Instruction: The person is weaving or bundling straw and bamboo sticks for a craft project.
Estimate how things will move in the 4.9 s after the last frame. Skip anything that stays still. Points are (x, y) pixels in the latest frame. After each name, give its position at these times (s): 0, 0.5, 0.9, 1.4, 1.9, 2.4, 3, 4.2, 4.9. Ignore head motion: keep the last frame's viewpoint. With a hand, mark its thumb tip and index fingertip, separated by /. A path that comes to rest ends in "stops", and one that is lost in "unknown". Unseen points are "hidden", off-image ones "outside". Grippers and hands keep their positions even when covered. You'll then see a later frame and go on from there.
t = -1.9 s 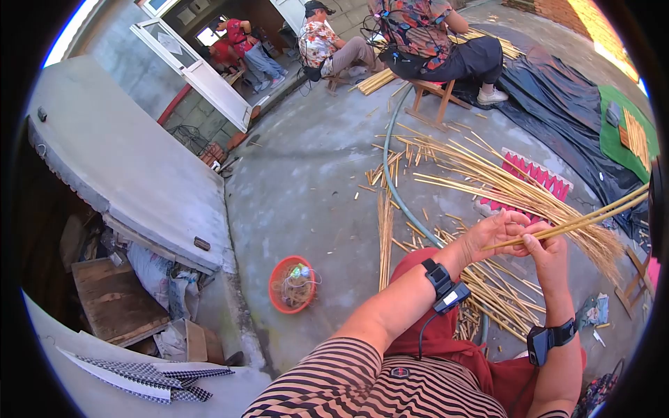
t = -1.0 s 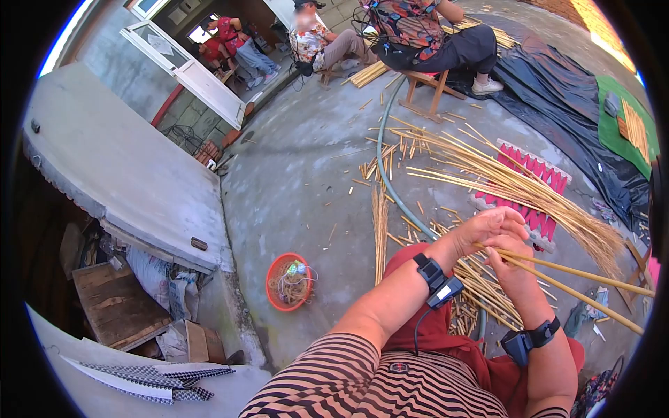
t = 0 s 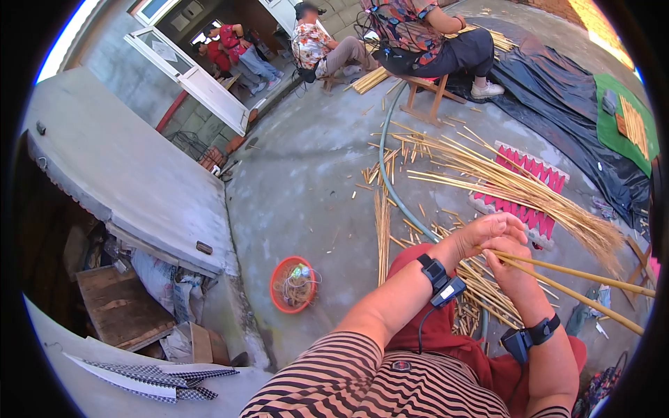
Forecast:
pair of long straw stalks with feathery tips: (596, 291) (599, 260) (499, 118) (538, 186) (528, 243) (491, 276) (507, 260) (504, 263) (461, 271)
left hand: (504, 224)/(522, 228) (512, 226)/(525, 230) (502, 209)/(523, 209) (530, 193)/(533, 190) (498, 254)/(496, 254) (463, 288)/(467, 293) (502, 261)/(504, 268) (512, 257)/(514, 259) (457, 269)/(463, 268)
right hand: (489, 254)/(488, 249) (493, 248)/(493, 247) (502, 278)/(505, 281) (537, 242)/(535, 220) (556, 232)/(546, 230) (530, 251)/(525, 248) (551, 235)/(540, 225) (523, 244)/(523, 244) (573, 214)/(569, 213)

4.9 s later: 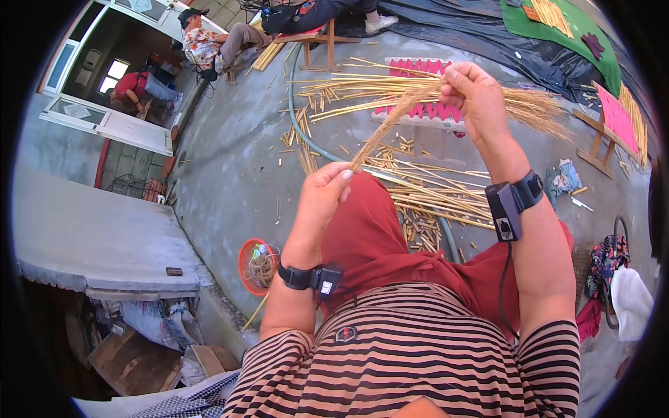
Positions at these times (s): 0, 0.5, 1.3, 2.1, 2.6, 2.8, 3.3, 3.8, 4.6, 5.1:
pair of long straw stalks with feathery tips: (350, 169) (349, 171) (360, 173) (337, 185) (317, 160) (325, 161) (373, 175) (340, 183) (350, 193) (323, 185)
left hand: (350, 171)/(359, 168) (349, 171)/(358, 170) (372, 170)/(366, 158) (345, 186)/(350, 190) (322, 157)/(330, 162) (326, 158)/(335, 165) (380, 178)/(386, 185) (352, 182)/(356, 185) (362, 194)/(363, 198) (331, 186)/(338, 188)
right hand: (450, 70)/(446, 72) (385, 139)/(379, 137) (386, 143)/(384, 139) (383, 126)/(385, 130) (422, 78)/(420, 84) (439, 69)/(434, 75) (381, 149)/(382, 148) (400, 117)/(402, 119) (367, 167)/(369, 164) (385, 130)/(385, 129)

